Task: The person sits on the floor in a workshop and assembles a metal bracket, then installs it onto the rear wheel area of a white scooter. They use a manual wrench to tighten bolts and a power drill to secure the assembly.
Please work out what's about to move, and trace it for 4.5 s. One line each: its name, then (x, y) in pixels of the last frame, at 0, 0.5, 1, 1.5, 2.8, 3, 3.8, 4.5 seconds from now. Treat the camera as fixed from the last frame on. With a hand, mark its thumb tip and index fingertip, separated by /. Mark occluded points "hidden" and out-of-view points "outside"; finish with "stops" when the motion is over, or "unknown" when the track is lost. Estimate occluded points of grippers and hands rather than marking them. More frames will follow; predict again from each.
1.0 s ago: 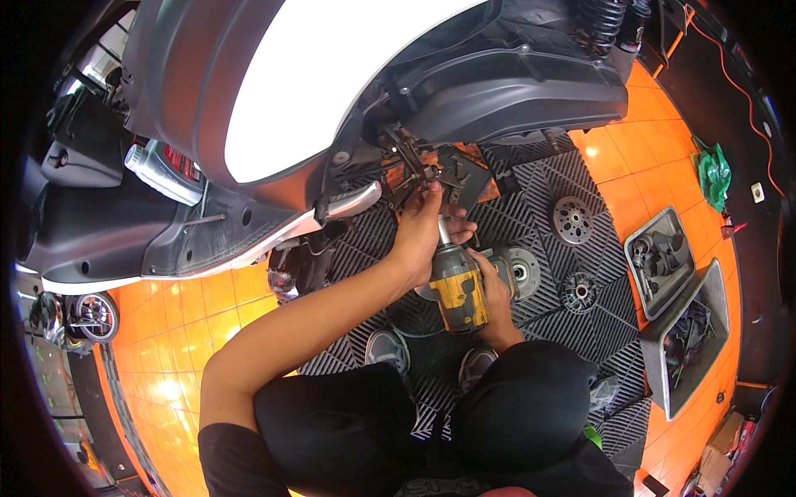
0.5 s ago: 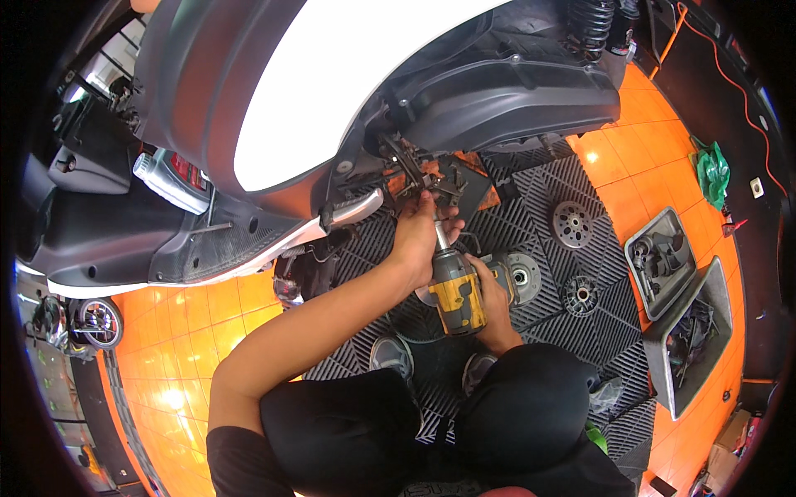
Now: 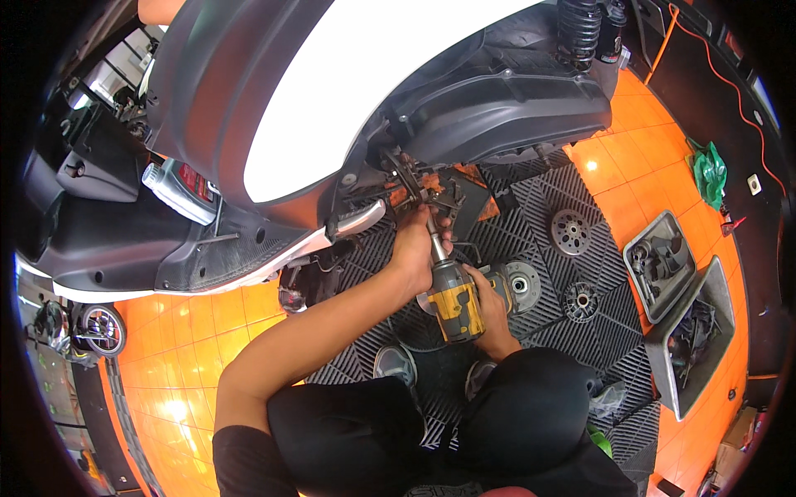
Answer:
yellow and black cordless impact wrench: (456, 301) (457, 302) (450, 315) (450, 306) (518, 348) (607, 358) (653, 323) (645, 324)
metal puller tool: (412, 189) (411, 189) (405, 203) (406, 203) (379, 293) (379, 308) (370, 324) (414, 332)
small metal bushing ring: hidden hidden hidden hidden hidden hidden (367, 289) (428, 306)
left hand: (423, 208)/(434, 213) (423, 209)/(434, 214) (416, 226)/(425, 229) (403, 215)/(414, 219) (385, 294)/(394, 298) (377, 307)/(387, 311) (369, 330)/(377, 333) (406, 346)/(412, 354)
right hand: (457, 302)/(467, 266) (458, 303)/(465, 268) (449, 324)/(456, 283) (444, 313)/(450, 273) (526, 351)/(526, 329) (585, 358)/(594, 342) (649, 320)/(660, 314) (450, 314)/(452, 297)

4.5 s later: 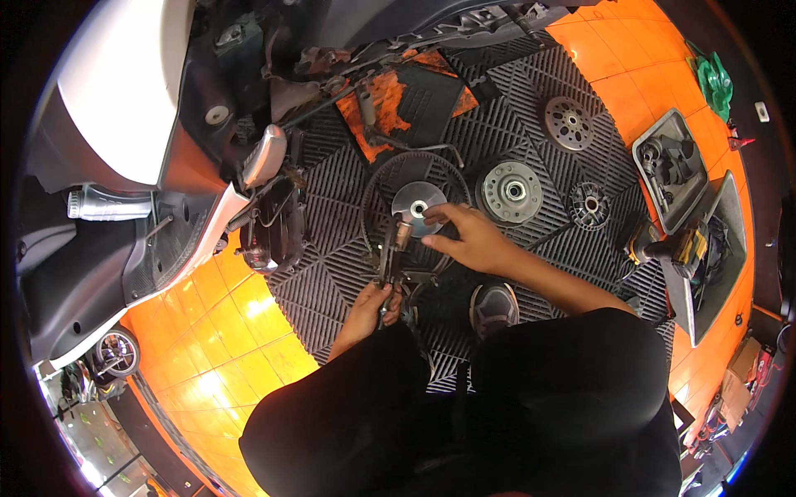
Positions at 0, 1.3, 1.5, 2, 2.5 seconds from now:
metal puller tool: (393, 266) (389, 274) (348, 278) (331, 287) (336, 303)
small metal bushing ring: (403, 232) (428, 256) (446, 248) (442, 245) (437, 243)
left hand: (387, 285)/(396, 292) (385, 289)/(394, 296) (349, 287)/(362, 291) (324, 300)/(338, 294) (335, 326)/(337, 325)
right hand: (430, 241)/(429, 218) (415, 269)/(431, 256) (430, 254)/(444, 248) (421, 247)/(431, 241) (418, 220)/(418, 211)

